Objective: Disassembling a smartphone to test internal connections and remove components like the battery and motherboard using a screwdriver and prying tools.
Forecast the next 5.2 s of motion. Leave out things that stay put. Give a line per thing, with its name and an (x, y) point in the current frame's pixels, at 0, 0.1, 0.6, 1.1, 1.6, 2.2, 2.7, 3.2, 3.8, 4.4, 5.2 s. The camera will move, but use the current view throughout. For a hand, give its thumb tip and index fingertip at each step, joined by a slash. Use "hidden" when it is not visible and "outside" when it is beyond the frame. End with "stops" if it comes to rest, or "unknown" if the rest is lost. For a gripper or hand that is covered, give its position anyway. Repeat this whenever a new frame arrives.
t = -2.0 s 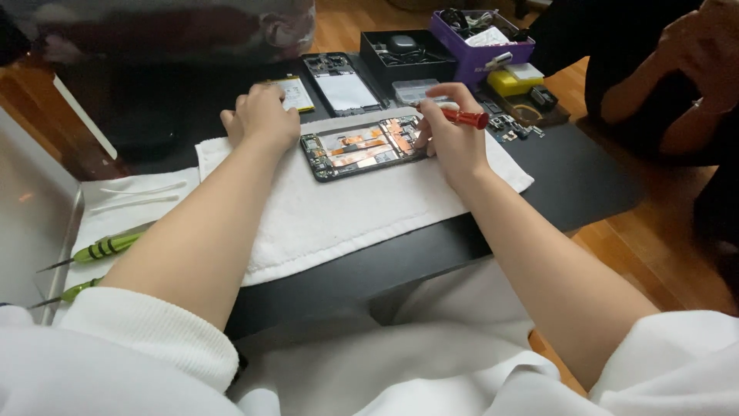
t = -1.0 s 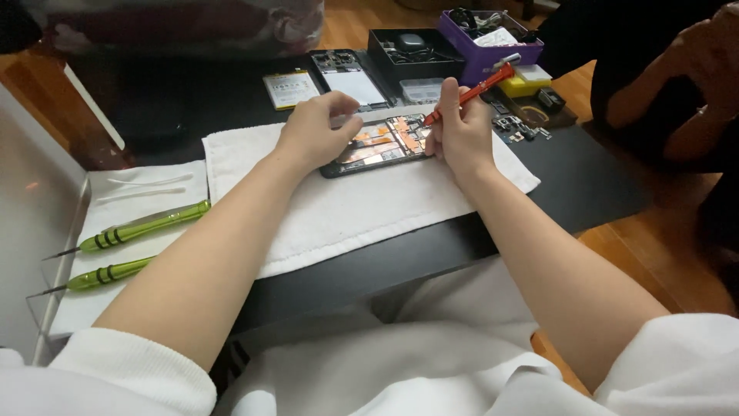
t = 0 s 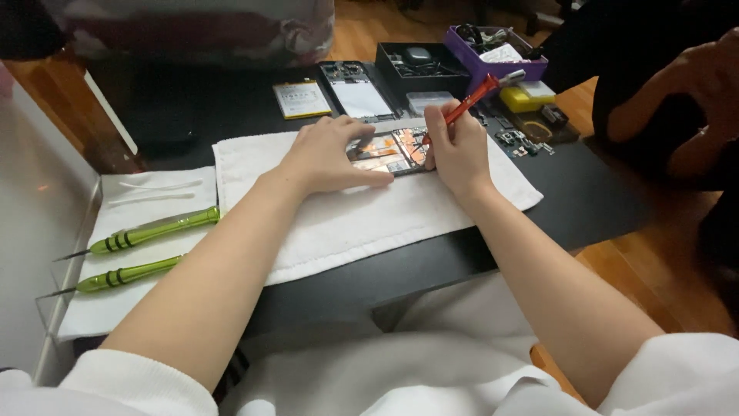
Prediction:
left hand: (400, 181)/(371, 130) (400, 183)/(371, 133) (396, 183)/(372, 131) (400, 184)/(374, 131) (393, 149)/(380, 134) (399, 156)/(406, 165) (397, 158)/(409, 154) (394, 152)/(406, 148) (403, 147)/(403, 154) (401, 152)/(404, 153) (386, 146)/(410, 158)
right hand: (430, 106)/(429, 126) (434, 103)/(431, 127) (432, 101)/(431, 130) (428, 103)/(426, 140) (438, 97)/(434, 134) (442, 99)/(431, 140) (455, 97)/(436, 112) (450, 104)/(431, 117) (448, 104)/(431, 116) stops

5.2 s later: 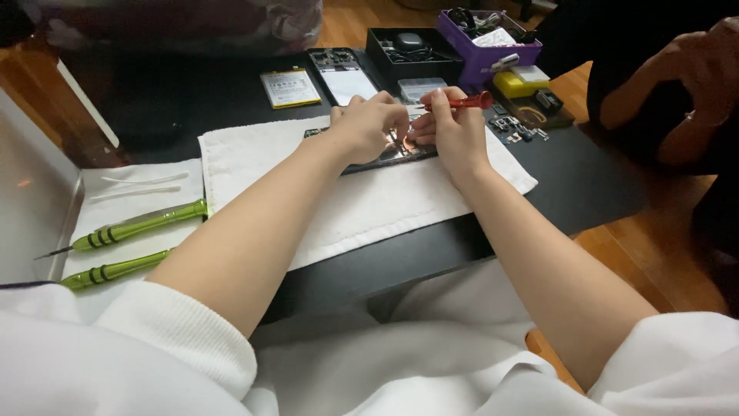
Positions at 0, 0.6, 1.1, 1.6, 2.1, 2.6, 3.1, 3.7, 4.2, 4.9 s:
red precision screwdriver: (457, 103) (457, 103) (450, 111) (455, 109) (455, 110) (456, 109) (454, 111) (455, 111) (453, 112) (441, 112)
orange flex cable: hidden (371, 147) (356, 154) (345, 123) (273, 77) stops
left hand: (379, 132)/(404, 144) (361, 124)/(390, 125) (337, 148)/(330, 147) (332, 128)/(322, 132) (287, 91)/(274, 91) (340, 96)/(332, 94) (391, 138)/(393, 129) (387, 134)/(392, 133) stops
right hand: (437, 90)/(420, 101) (436, 93)/(420, 104) (423, 97)/(413, 108) (426, 92)/(415, 108) (425, 93)/(414, 109) (427, 91)/(416, 105) (429, 93)/(415, 104) (429, 93)/(415, 104) (428, 94)/(415, 105) (417, 101)/(407, 110)

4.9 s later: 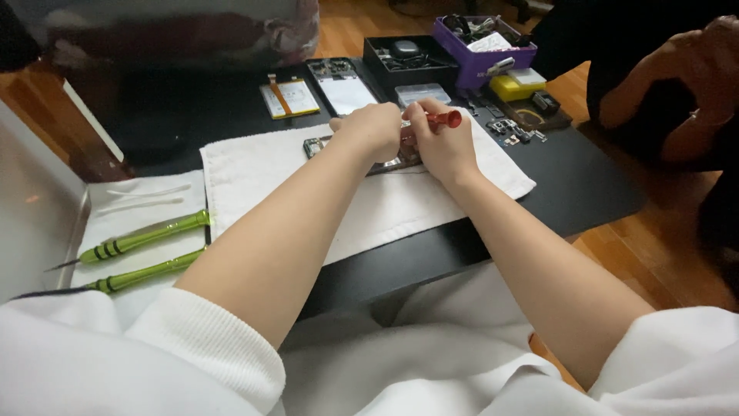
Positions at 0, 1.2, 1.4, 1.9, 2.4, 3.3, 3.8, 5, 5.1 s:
orange flex cable: hidden (359, 150) (359, 148) (360, 161) (357, 149) (289, 85) (289, 91) stops
left hand: (385, 139)/(395, 137) (319, 147)/(330, 157) (324, 149)/(328, 157) (321, 150)/(326, 159) (312, 160)/(329, 146) (288, 96)/(278, 78) (254, 98)/(259, 85) (381, 128)/(387, 126) (377, 126)/(386, 129)

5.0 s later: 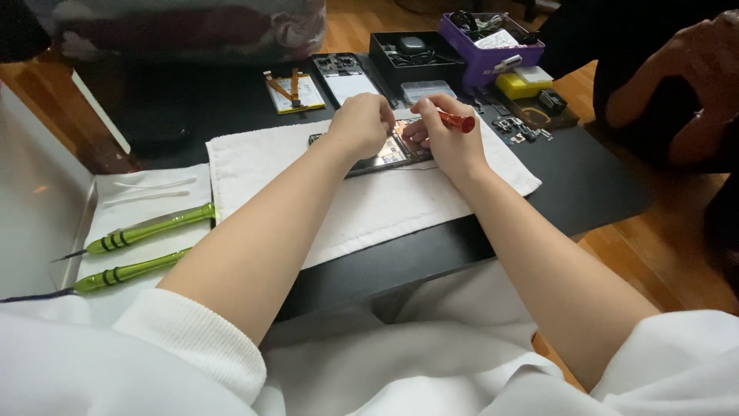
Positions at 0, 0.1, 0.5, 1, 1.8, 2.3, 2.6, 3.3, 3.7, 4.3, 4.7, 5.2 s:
red precision screwdriver: (449, 119) (450, 119) (450, 119) (449, 121) (449, 120) (463, 118) (457, 126) (428, 131) (430, 128) (445, 117) (449, 114) (454, 112)
phone frame with circuit boards: (375, 146) (375, 146) (375, 146) (375, 146) (375, 146) (375, 146) (375, 146) (377, 147) (379, 146) (386, 142) (389, 137) (392, 134)
left hand: (387, 125)/(393, 123) (383, 123)/(392, 126) (396, 128)/(392, 131) (396, 127)/(388, 122) (404, 113)/(386, 116) (394, 114)/(385, 122) (384, 119)/(381, 117) (370, 114)/(371, 101) (365, 112)/(377, 101) (357, 106)/(375, 97) (354, 81)/(363, 83) (347, 115)/(345, 116)
right hand: (420, 103)/(408, 109) (419, 102)/(408, 110) (422, 102)/(409, 110) (422, 103)/(410, 111) (421, 102)/(410, 110) (440, 90)/(425, 104) (442, 102)/(435, 116) (390, 139)/(416, 112) (399, 134)/(424, 116) (412, 128)/(440, 101) (415, 125)/(446, 95) (423, 124)/(455, 86)

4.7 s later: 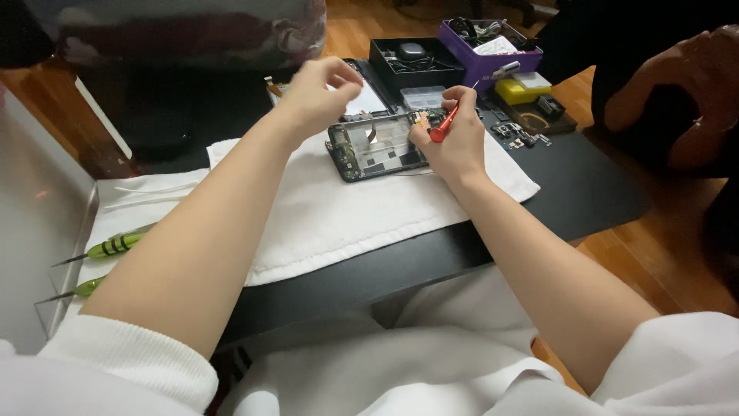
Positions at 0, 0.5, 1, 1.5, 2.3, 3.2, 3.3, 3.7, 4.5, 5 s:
red precision screwdriver: (448, 119) (453, 117) (460, 113) (472, 110) (471, 108) (428, 122) (427, 121) (423, 124) (415, 122) (349, 154)
phone frame with circuit boards: (388, 142) (391, 139) (393, 126) (408, 104) (410, 105) (377, 155) (375, 153) (376, 154) (376, 154) (378, 160)
phone display panel with ribbon cable: hidden (384, 157) (384, 157) (382, 149) (333, 115) (335, 75) (335, 77) (340, 82) stops
left hand: (354, 87)/(362, 89) (347, 120)/(345, 121) (353, 87)/(352, 100) (362, 173)/(347, 122) (306, 111)/(316, 103) (328, 94)/(329, 78) (330, 96)/(325, 80) (338, 97)/(312, 76) (332, 132)/(332, 135) (328, 164)/(332, 142)
right hand: (415, 130)/(445, 100) (422, 129)/(454, 92) (425, 119)/(463, 89) (435, 112)/(475, 94) (436, 105)/(463, 91) (401, 137)/(427, 111) (400, 136)/(427, 110) (398, 139)/(421, 113) (415, 140)/(405, 110) (353, 167)/(336, 147)

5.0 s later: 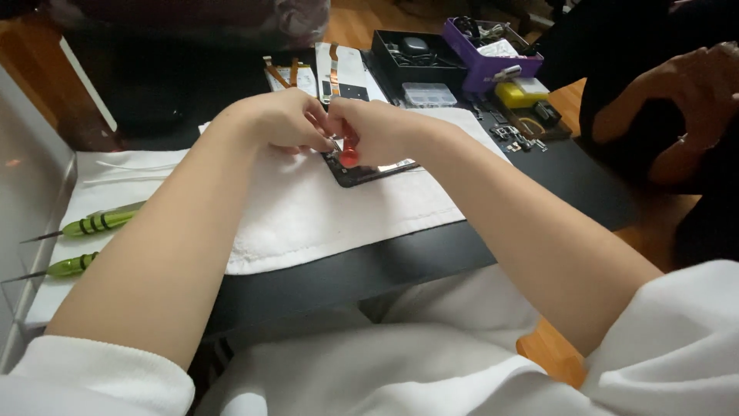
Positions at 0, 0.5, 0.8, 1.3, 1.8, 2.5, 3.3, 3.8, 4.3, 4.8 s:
red precision screwdriver: (349, 147) (343, 148) (338, 145) (337, 143) (338, 144) (346, 140) (343, 146) (342, 152) (336, 158) (336, 157)
right hand: (353, 160)/(336, 138) (355, 167)/(336, 147) (349, 165)/(330, 148) (348, 164)/(328, 147) (348, 166)/(329, 151) (350, 165)/(336, 149) (349, 161)/(336, 145) (355, 167)/(337, 154) (359, 173)/(332, 157) (355, 167)/(328, 146)

